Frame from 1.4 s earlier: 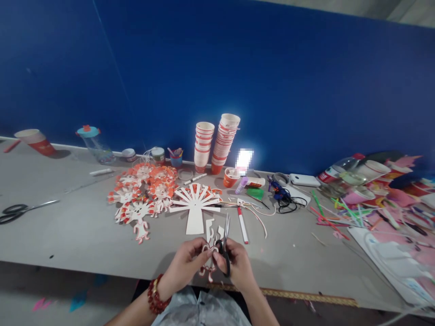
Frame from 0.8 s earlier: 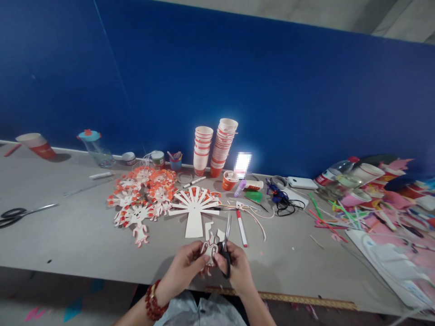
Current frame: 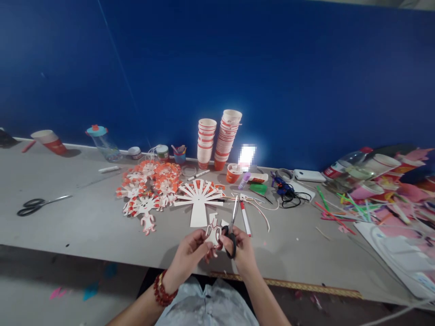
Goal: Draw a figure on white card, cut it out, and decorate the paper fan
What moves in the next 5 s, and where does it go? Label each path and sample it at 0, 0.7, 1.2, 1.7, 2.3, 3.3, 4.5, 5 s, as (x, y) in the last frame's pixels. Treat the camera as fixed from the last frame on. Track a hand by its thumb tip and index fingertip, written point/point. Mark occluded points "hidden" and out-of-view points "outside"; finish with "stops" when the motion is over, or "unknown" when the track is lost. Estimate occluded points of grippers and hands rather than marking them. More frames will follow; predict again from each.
black-handled scissors: (231, 230) (231, 232) (230, 231) (233, 236) (234, 235) (261, 232) stops
left hand: (213, 240)/(211, 245) (209, 235)/(203, 244) (213, 235)/(207, 242) (214, 242)/(210, 250) (216, 247)/(220, 246) (214, 235)/(211, 240) (213, 230)/(210, 235) (216, 234)/(216, 235)
right hand: (218, 236)/(221, 239) (218, 239)/(221, 242) (219, 240)/(221, 242) (219, 244)/(223, 244) (220, 240)/(224, 245) (253, 234)/(258, 238) (264, 239)/(270, 242) (257, 235)/(260, 236)

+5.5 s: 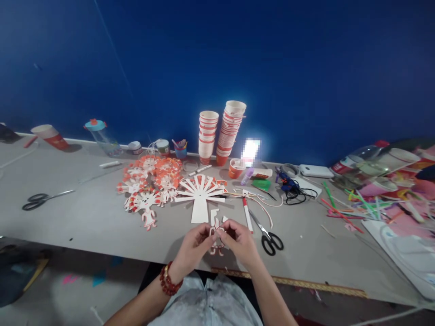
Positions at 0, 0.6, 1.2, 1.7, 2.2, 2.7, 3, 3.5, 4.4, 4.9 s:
white card figure with red outline: (217, 237) (179, 216) (180, 220) stops
white card scraps: (220, 217) (220, 217) (225, 227) (226, 224) (227, 223) (256, 214) (269, 207) stops
left hand: (217, 235)/(215, 239) (180, 216)/(176, 205) (176, 214)/(176, 216) (217, 247)/(223, 231) (220, 251)/(225, 225) (218, 246)/(223, 243) (219, 252)/(226, 253) (212, 272)/(226, 259) (163, 216)/(165, 213) (178, 215)/(177, 217)
right hand: (217, 230)/(221, 238) (236, 233)/(237, 240) (224, 240)/(226, 220) (226, 238)/(226, 219) (228, 238)/(223, 220) (263, 221)/(253, 210) (271, 211)/(272, 197) (234, 244)/(226, 231) (214, 236)/(207, 234) (214, 234)/(207, 233)

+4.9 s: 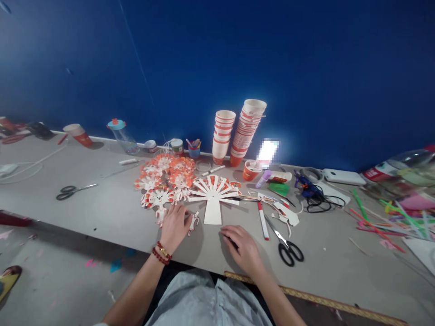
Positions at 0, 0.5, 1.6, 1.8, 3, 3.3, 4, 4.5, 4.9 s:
white card figure with red outline: (192, 220) (212, 238) (222, 237) (221, 236) (212, 214) (213, 215) (215, 225) stops
left hand: (191, 215)/(190, 216) (210, 228)/(208, 234) (154, 210)/(152, 208) (156, 209)/(156, 209) (208, 207)/(211, 207) (208, 208)/(211, 208) (210, 216)/(213, 216) stops
right hand: (228, 237)/(220, 235) (217, 238)/(217, 236) (225, 233)/(228, 244) (225, 231)/(229, 243) (220, 224)/(217, 219) (219, 221)/(218, 213) (223, 229)/(220, 226) stops

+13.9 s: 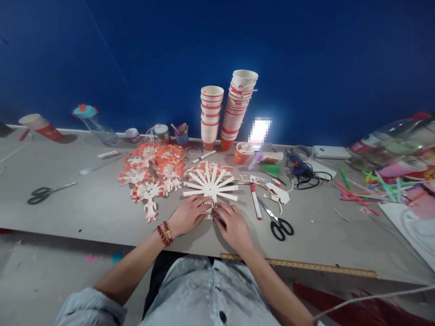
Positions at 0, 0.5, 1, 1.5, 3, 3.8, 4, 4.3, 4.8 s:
black and grey pen: (241, 182) (241, 182) (241, 182) (241, 182) (243, 184) (239, 206) (235, 208) (235, 215) (227, 249)
black pen cap: hidden hidden hidden hidden hidden (230, 197) (226, 197) (224, 203) (213, 244)
left hand: (206, 213)/(213, 207) (204, 213)/(214, 206) (205, 212)/(214, 205) (205, 214)/(213, 206) (205, 215)/(213, 207) (205, 214)/(213, 209) (205, 214)/(212, 209) (206, 212)/(212, 204) (214, 252)/(205, 245)
right hand: (218, 217)/(213, 212) (218, 217)/(212, 211) (218, 216)/(212, 210) (217, 217)/(212, 212) (240, 184)/(237, 185) (239, 206)/(237, 211) (235, 209)/(232, 214) (232, 214)/(233, 222) (222, 251)/(227, 255)

